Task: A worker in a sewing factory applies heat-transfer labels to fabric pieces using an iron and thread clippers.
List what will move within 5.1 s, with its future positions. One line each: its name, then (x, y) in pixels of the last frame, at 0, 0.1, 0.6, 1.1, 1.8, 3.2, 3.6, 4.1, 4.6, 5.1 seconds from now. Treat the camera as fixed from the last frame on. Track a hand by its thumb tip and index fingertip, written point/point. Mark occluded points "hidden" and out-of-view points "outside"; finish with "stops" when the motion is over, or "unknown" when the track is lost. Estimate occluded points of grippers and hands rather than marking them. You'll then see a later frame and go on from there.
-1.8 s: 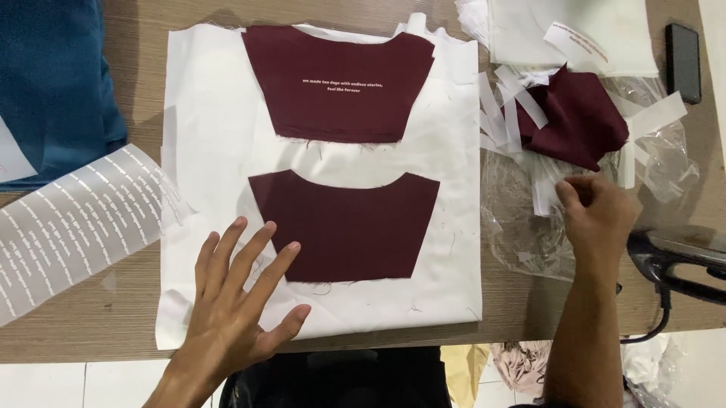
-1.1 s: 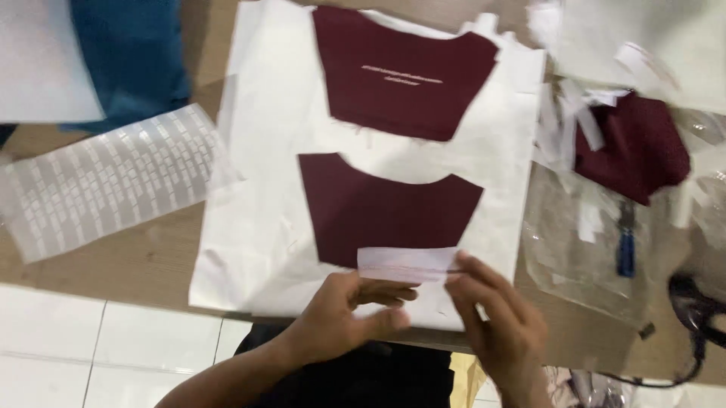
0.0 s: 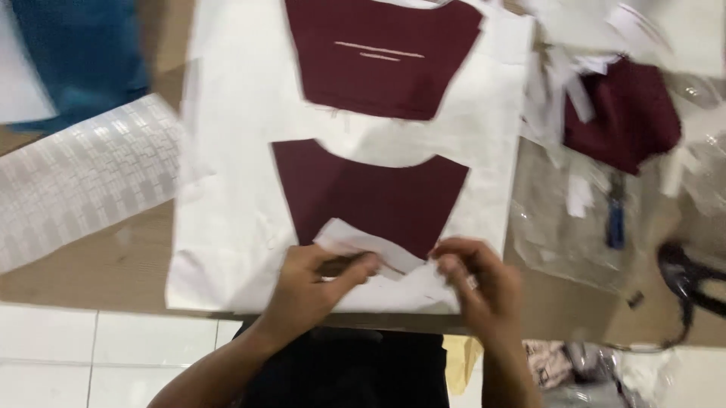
translucent heat-transfer text label: (369, 249) (358, 244) (350, 233) (345, 222) (359, 239) (359, 242) (363, 243) (369, 249) stops
blue thread clippers: (615, 212) (615, 212) (628, 218) (624, 278) (432, 273) (400, 287) stops
left hand: (375, 271)/(378, 255) (363, 258)/(369, 251) (356, 248)/(364, 241) (355, 249)/(361, 237) (379, 275)/(383, 272) (378, 273)/(382, 274) (383, 274)/(381, 283) (384, 274)/(385, 285) (389, 280)/(391, 284) (379, 268)/(382, 275)
right hand: (444, 258)/(439, 252) (514, 240)/(515, 229) (634, 233)/(640, 219) (633, 283)/(627, 275) (405, 273)/(402, 276) (406, 280)/(416, 316) stops

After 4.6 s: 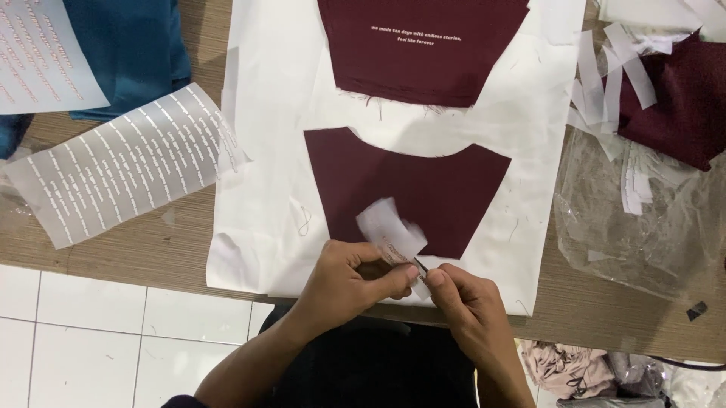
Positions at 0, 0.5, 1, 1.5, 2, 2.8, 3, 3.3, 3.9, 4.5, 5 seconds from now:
translucent heat-transfer text label: (398, 246) (399, 243) (401, 249) (401, 254) (406, 254) (404, 263) (403, 262) (403, 263) (408, 269) (414, 283) (420, 289)
blue thread clippers: (429, 277) (429, 278) (428, 276) (427, 276) (431, 273) (423, 270) (421, 271) (421, 270) (418, 271) stops
left hand: (416, 273)/(418, 277) (406, 260)/(409, 267) (409, 265)/(412, 272) (412, 269)/(414, 280) (406, 256)/(410, 264) (404, 263)/(408, 270) (406, 265)/(407, 273) (385, 260)/(399, 267) (402, 263)/(402, 278) (400, 273)/(410, 268) (404, 265)/(411, 266)
right hand: (433, 273)/(444, 308) (434, 272)/(441, 308) (433, 270)/(444, 307) (430, 270)/(441, 307) (435, 270)/(449, 307) (425, 268)/(436, 305) (423, 268)/(434, 303) (424, 269)/(442, 302) (423, 269)/(440, 304) (421, 270)/(440, 304) (421, 265)/(422, 298)

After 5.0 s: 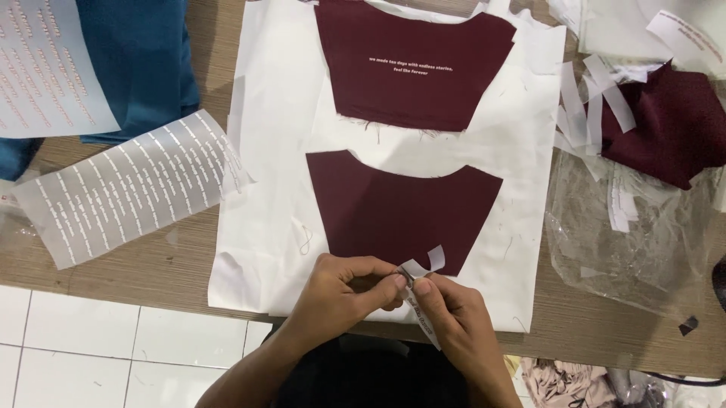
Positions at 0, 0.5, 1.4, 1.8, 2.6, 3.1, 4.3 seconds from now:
translucent heat-transfer text label: (420, 306) (405, 285) (333, 234) (369, 241) (421, 213) (393, 214) (397, 210)
blue thread clippers: (415, 284) (465, 285) (569, 274) (557, 253) (550, 260) stops
blank translucent film offcut strip: (436, 258) (385, 220) (547, 235) (544, 224) hidden hidden (527, 215)
left hand: (404, 283)/(410, 283) (382, 267)/(388, 261) (315, 237)/(319, 230) (342, 251)/(342, 246) (360, 251)/(355, 230) (353, 259)/(350, 221) (356, 259)/(349, 217)
right hand: (420, 282)/(421, 315) (438, 279)/(441, 291) (545, 260)/(555, 261) (543, 258)/(564, 245) (456, 225)/(457, 221) (428, 218)/(430, 220) (458, 235)/(468, 218)

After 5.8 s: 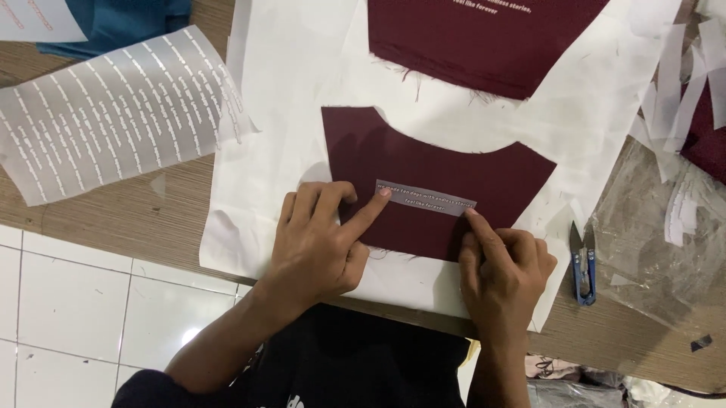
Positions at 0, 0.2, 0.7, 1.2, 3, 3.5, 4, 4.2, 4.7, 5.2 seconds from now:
black and silver electric iron: outside outside outside outside outside outside (684, 291) (562, 247) (398, 203) (411, 192)
left hand: (347, 234)/(386, 191) (348, 232)/(385, 191) (347, 233)/(385, 192) (347, 232)/(386, 193) (266, 190)/(259, 186) (260, 186)/(257, 207) (230, 208)/(226, 237) (237, 201)/(221, 237) (244, 207)/(229, 236) (240, 206)/(225, 237)
right hand: (473, 236)/(471, 213) (474, 237)/(471, 213) (474, 237)/(471, 213) (474, 238)/(472, 213) (719, 324)/(712, 324) outside unknown

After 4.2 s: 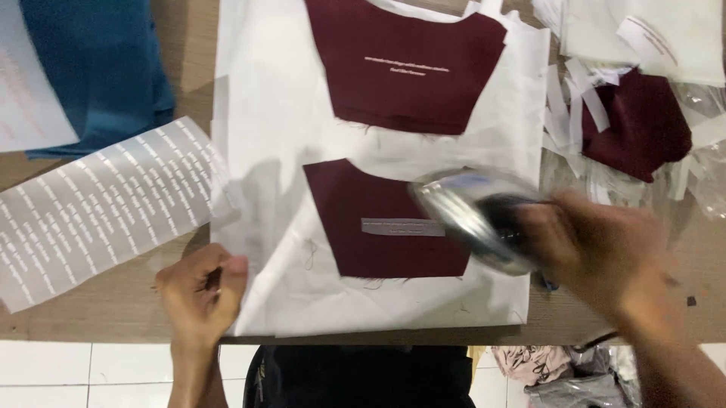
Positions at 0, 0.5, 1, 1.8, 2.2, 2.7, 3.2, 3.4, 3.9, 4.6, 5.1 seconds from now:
black and silver electric iron: (493, 223) (378, 226) (388, 215) (416, 217) (422, 224) (426, 229) (432, 241) (466, 238) outside outside (701, 280)
left hand: (239, 256)/(224, 294) (245, 261)/(232, 292) (242, 260)/(228, 293) (252, 259)/(233, 292) (253, 261)/(238, 295) (256, 257)/(243, 288) (260, 256)/(248, 284) (258, 257)/(243, 288) (262, 256)/(242, 295) (243, 226)/(229, 263) (269, 259)/(258, 280)
right hand: (543, 217)/(561, 242) (400, 215)/(445, 227) (406, 203)/(443, 230) (412, 203)/(441, 228) (415, 203)/(440, 228) (414, 205)/(445, 229) (418, 224)/(445, 233) (494, 215)/(506, 245) outside outside (575, 279)/(594, 266)

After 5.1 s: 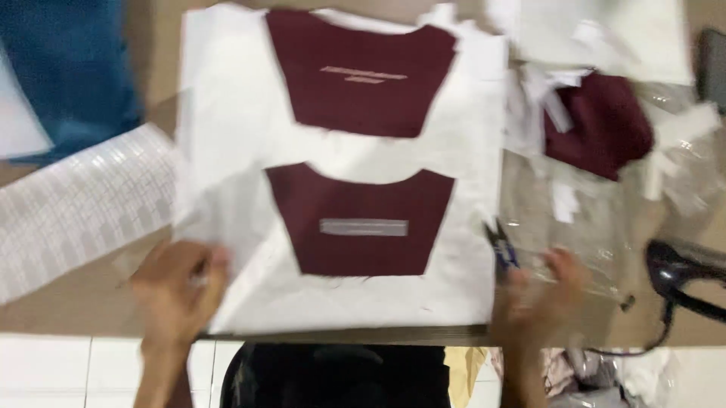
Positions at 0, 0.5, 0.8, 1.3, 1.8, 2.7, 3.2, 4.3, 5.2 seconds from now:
left hand: (226, 253)/(218, 274) (321, 275)/(306, 251) (304, 275)/(304, 253) (289, 271)/(297, 255) (290, 270)/(298, 255) (365, 292)/(365, 228) (401, 293)/(398, 227) (405, 307)/(394, 236) (342, 282)/(302, 213)
right hand: (528, 270)/(546, 257) (343, 294)/(363, 224) (310, 289)/(319, 220) (364, 276)/(384, 222) (339, 277)/(354, 220) (418, 244)/(418, 236) (439, 251)/(447, 222) (419, 244)/(423, 204) (401, 247)/(411, 208)

